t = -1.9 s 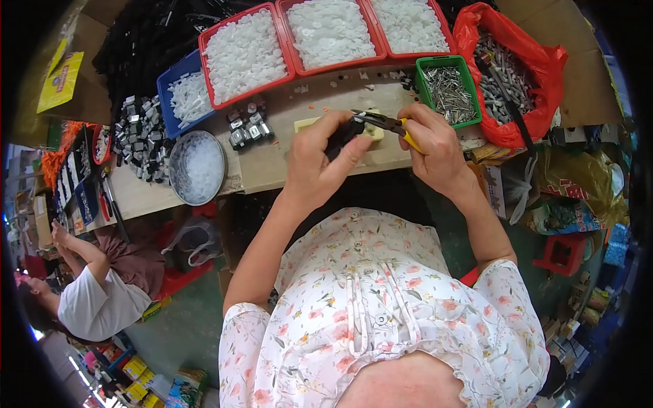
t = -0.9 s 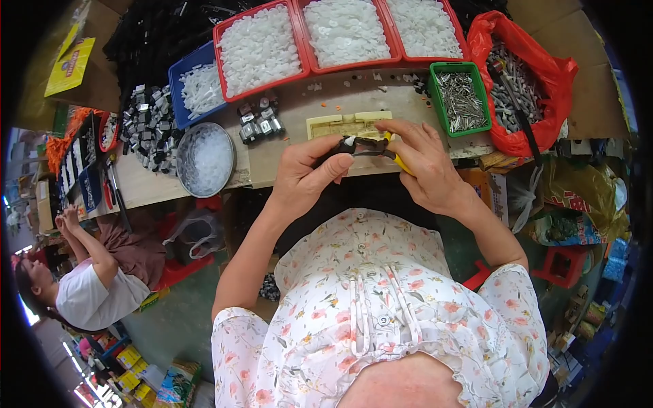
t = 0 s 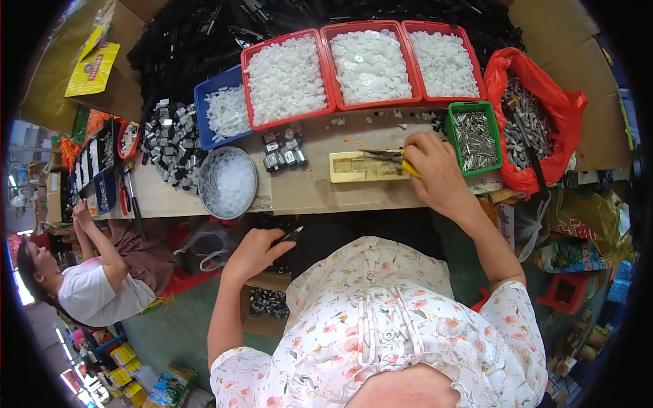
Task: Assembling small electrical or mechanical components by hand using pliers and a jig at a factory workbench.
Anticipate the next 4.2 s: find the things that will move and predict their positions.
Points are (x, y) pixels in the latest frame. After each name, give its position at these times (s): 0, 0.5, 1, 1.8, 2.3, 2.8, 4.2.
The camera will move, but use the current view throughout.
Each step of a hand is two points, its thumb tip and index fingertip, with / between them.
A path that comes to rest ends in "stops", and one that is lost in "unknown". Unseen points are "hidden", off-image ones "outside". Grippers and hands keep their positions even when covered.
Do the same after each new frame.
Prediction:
yellow-handled pliers: (398, 157) (405, 136) stops
long black plastic housing: hidden hidden hidden (356, 173) (359, 163) (334, 167) (358, 170)
left hand: (292, 249)/(281, 246) (253, 95)/(260, 86) (245, 29)/(252, 19) (344, 164)/(344, 155) (302, 167)/(306, 150) (309, 170)/(305, 162) (339, 173)/(339, 159)
right hand: (412, 171)/(407, 160) (423, 157)/(415, 137) (424, 165)/(417, 142) (395, 182)/(380, 170) (396, 175)/(383, 162) (344, 169)/(337, 153) (355, 179)/(352, 160)

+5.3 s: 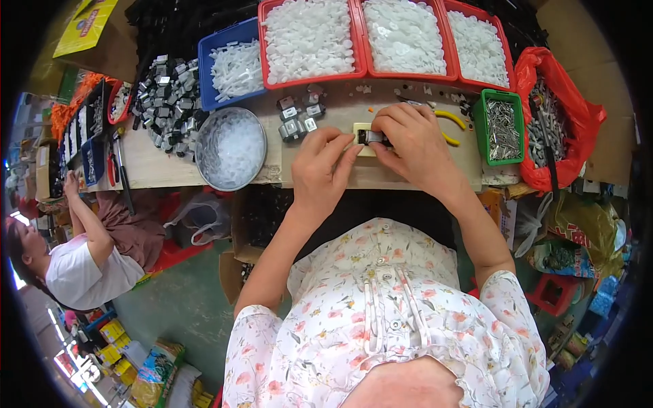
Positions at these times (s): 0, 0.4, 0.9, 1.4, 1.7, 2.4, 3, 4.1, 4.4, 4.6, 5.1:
long black plastic housing: (382, 139) (380, 137) (405, 139) stops
small white plastic gear: hidden hidden hidden hidden (336, 55) (408, 127) (407, 130) (382, 137) stops
thin metal pin: hidden hidden hidden hidden (493, 116) (419, 128) (417, 134) hidden hidden hidden hidden
left hand: (356, 148)/(349, 138) (361, 153)/(363, 135) (355, 132)/(356, 118) (334, 63)/(339, 62) (337, 56)/(336, 51) (392, 125)/(399, 129) (393, 130)/(401, 131) (373, 162)/(380, 139) (372, 162)/(383, 142) (377, 162)/(384, 141) (388, 133)/(384, 117)
right hand: (378, 144)/(379, 130) (376, 144)/(373, 128) (498, 120)/(502, 110) (501, 122)/(504, 116) (499, 119)/(501, 115) (423, 124)/(424, 119) (418, 138)/(428, 129) (394, 137)/(394, 130) (394, 138)/(393, 131) (395, 136)/(394, 129) (506, 127)/(508, 121)

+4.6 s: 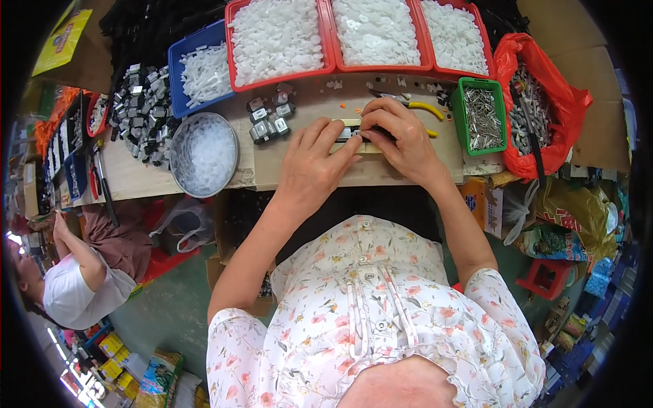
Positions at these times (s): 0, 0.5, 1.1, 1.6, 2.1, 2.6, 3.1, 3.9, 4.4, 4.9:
flat white plastic gear: hidden hidden (381, 47) (407, 94) (403, 112) (390, 121) (373, 135) (362, 132) (358, 134) hidden
thin metal pin: hidden hidden (474, 109) (442, 110) (408, 115) (392, 123) hidden hidden hidden hidden
left hand: (351, 160)/(356, 137) (360, 129)/(355, 112) (380, 52)/(377, 45) (405, 90)/(405, 88) (394, 114)/(396, 107) (381, 127)/(384, 116) (372, 148)/(369, 117) (357, 157)/(363, 142) (353, 159)/(361, 143) (366, 157)/(371, 138)
right hand: (369, 132)/(367, 125) (486, 116)/(487, 110) (478, 112)/(482, 108) (447, 116)/(447, 110) (413, 125)/(415, 116) (399, 125)/(401, 115) (383, 139)/(385, 131) (376, 139)/(376, 132) (376, 144)/(370, 132) (476, 117)/(478, 105)

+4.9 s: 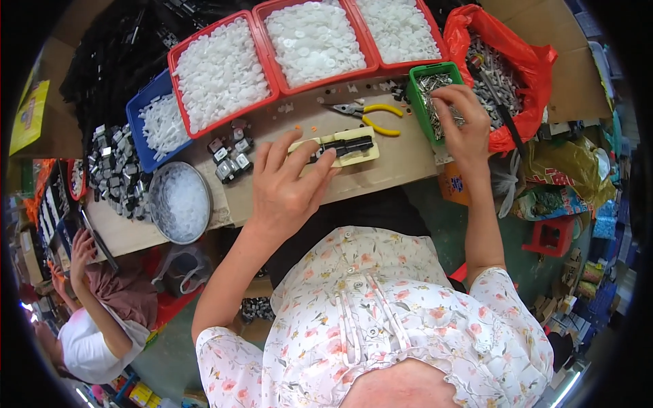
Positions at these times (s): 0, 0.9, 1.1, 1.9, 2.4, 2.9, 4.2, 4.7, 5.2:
small white plastic gear: hidden hidden hidden (375, 111) (371, 113) (361, 120) (342, 151) (337, 152) (326, 152)
thin metal pin: hidden (444, 100) (446, 98) (381, 112) (375, 118) (366, 119) hidden hidden hidden
left hand: (329, 173)/(328, 154) (389, 43)/(390, 45) (393, 40)/(394, 39) (372, 114)/(368, 107) (370, 119)/(366, 104) (355, 130)/(357, 113) (347, 162)/(345, 142) (338, 167)/(333, 146) (324, 177)/(327, 161)
right hand: (434, 105)/(434, 91) (449, 101)/(452, 98) (449, 101)/(451, 97) (383, 115)/(388, 108) (379, 119)/(382, 112) (372, 127)/(373, 114) (354, 155)/(354, 147) (349, 156)/(350, 150) (340, 151)/(338, 143)

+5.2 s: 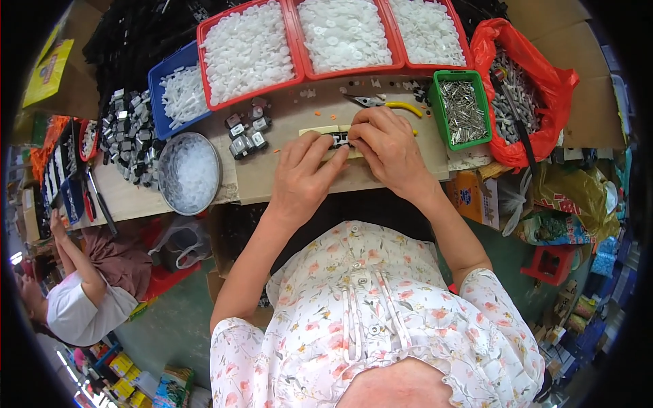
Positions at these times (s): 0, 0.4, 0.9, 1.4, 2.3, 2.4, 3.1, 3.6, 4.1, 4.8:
grey plastic sleeve: hidden hidden hidden (503, 85) hidden hidden (514, 77) (500, 62) (487, 68) (379, 89)
white plastic rod: hidden hidden hidden hidden hidden (193, 77) (173, 82) (190, 138) (187, 145) (170, 194)
left hand: (338, 166)/(343, 150) (341, 166)/(346, 146) (336, 167)/(341, 147) (336, 166)/(339, 147) (194, 80)/(189, 75) (197, 78)/(192, 73) (172, 84)/(171, 86) (186, 139)/(187, 136) (181, 148)/(180, 143) (169, 211)/(166, 205)
right hand: (357, 142)/(356, 134) (360, 140)/(357, 128) (359, 150)/(349, 136) (507, 89)/(509, 82) (524, 81)/(523, 78) (523, 82)/(521, 78) (518, 80)/(517, 74) (510, 66)/(508, 60) (502, 73)/(499, 66) (400, 91)/(397, 81)

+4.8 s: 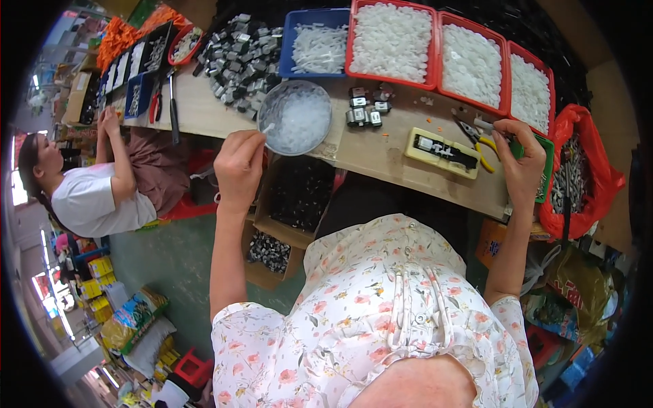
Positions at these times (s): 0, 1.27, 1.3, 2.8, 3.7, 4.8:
grey plastic sleeve: (484, 124) (438, 151) (438, 151) (464, 165) (464, 158) (466, 160)
white plastic rod: (268, 129) (414, 149) (413, 149) (448, 158) (452, 151) (451, 153)
left hand: (259, 142)/(261, 136) (395, 151)/(397, 142) (396, 150)/(397, 142) (441, 161)/(440, 152) (441, 162)/(448, 146) (439, 154)/(444, 141)
right hand: (498, 134)/(499, 125) (447, 156)/(447, 143) (447, 157)/(447, 144) (465, 183)/(471, 162) (465, 175)/(471, 157) (513, 35)/(515, 26)

